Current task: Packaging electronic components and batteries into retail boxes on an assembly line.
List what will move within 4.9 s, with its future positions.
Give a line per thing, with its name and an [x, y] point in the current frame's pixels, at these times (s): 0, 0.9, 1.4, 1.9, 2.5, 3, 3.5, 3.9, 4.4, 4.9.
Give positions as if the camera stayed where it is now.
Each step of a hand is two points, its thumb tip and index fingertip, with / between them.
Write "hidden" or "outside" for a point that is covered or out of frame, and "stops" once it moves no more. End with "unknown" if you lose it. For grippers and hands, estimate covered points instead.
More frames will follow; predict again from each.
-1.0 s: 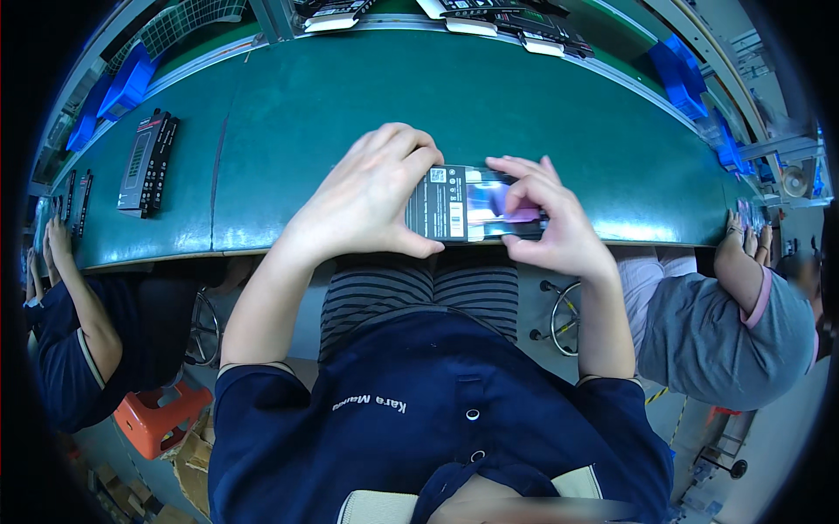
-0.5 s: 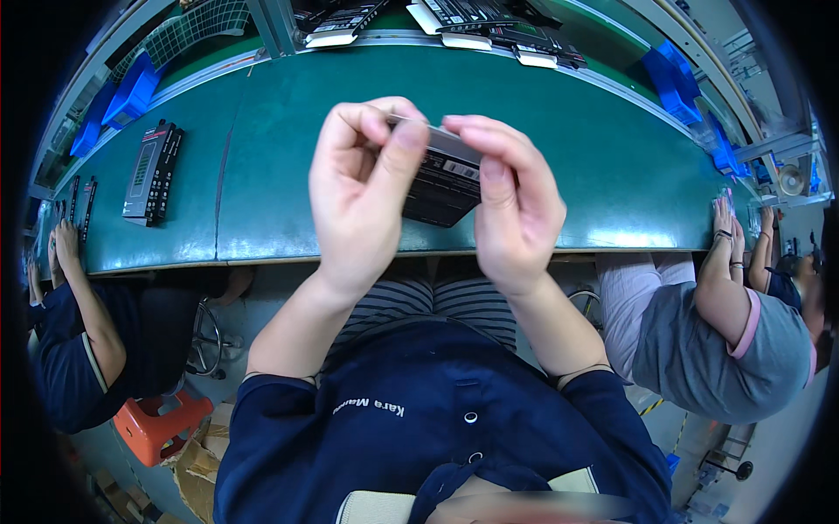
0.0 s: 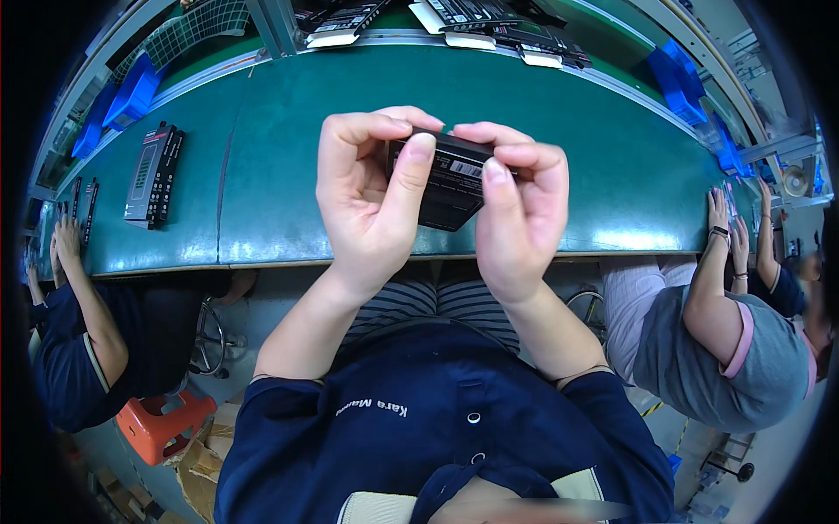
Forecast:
black retail box: [446, 177] [150, 170] [138, 140] [138, 140] [138, 140] [138, 140] hidden hidden hidden hidden
pile of black retail boxes: [456, 21] [456, 21] [449, 2] [413, 13] [450, 37] [447, 45] [456, 41] stops
black retail box: hidden hidden [542, 60] [524, 59] [558, 100] [555, 112] [555, 112] [532, 129] [554, 147] [631, 171]
black retail box: hidden hidden hidden hidden hidden hidden [565, 147] [565, 147] [500, 156] [518, 205]
black retail box: [461, 13] [461, 13] [461, 13] [455, 31] [501, 138] [471, 121] [434, 103] [397, 69] [370, 99] [370, 99]
left hand: [421, 148]/[402, 127] [155, 124]/[146, 117] outside outside/[324, 2] [417, 17]/[370, 14] [518, 185]/[565, 114] [488, 159]/[504, 114] [459, 130]/[455, 63] [484, 182]/[481, 142] [495, 234]/[505, 173]
right hand: [470, 174]/[499, 149] [519, 75]/[533, 57] [616, 39]/[621, 36] outside [520, 13]/[511, 9] [579, 43]/[582, 48] [612, 96]/[628, 108] [544, 159]/[572, 131] [549, 157]/[565, 134] [617, 186]/[614, 177]

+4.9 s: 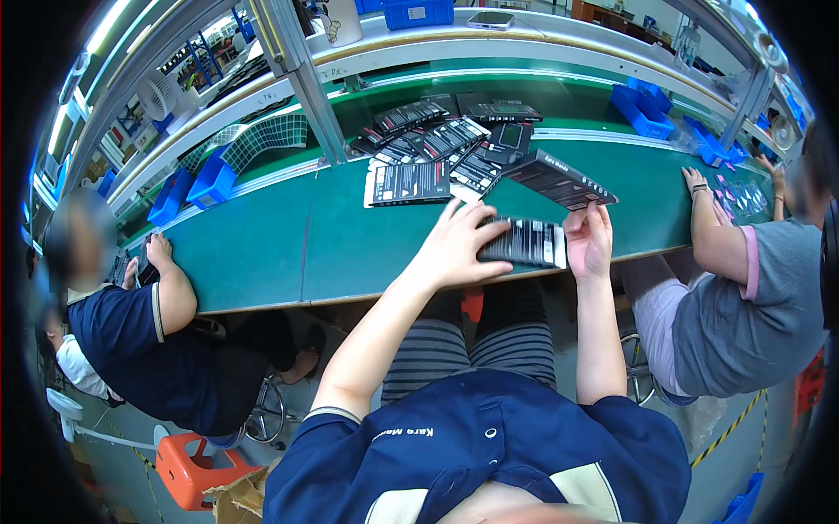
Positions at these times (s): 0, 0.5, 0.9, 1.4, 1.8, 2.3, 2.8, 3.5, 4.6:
black retail box: [560, 181] [560, 170] [460, 219] [426, 259] [429, 250] [446, 245] [439, 251] [434, 249] [411, 221]
black retail box: [518, 244] [422, 154] stops
battery in clear and pink tray: hidden hidden hidden [608, 172] [629, 172] [626, 170] [603, 185] [532, 224] hidden
left hand: [506, 270]/[505, 225] [432, 194]/[422, 161] [492, 276]/[503, 227] [472, 291]/[460, 242] [471, 298]/[460, 245] [463, 304]/[457, 247] [468, 301]/[458, 246] [474, 278]/[463, 227] [406, 203]/[389, 190]
right hand: [589, 208]/[585, 203] [599, 201]/[586, 208] [515, 230]/[522, 214] [548, 209]/[541, 200] [628, 174]/[634, 160] [625, 171]/[620, 156] [597, 186]/[602, 163] [535, 238]/[532, 204] [445, 214]/[437, 199]

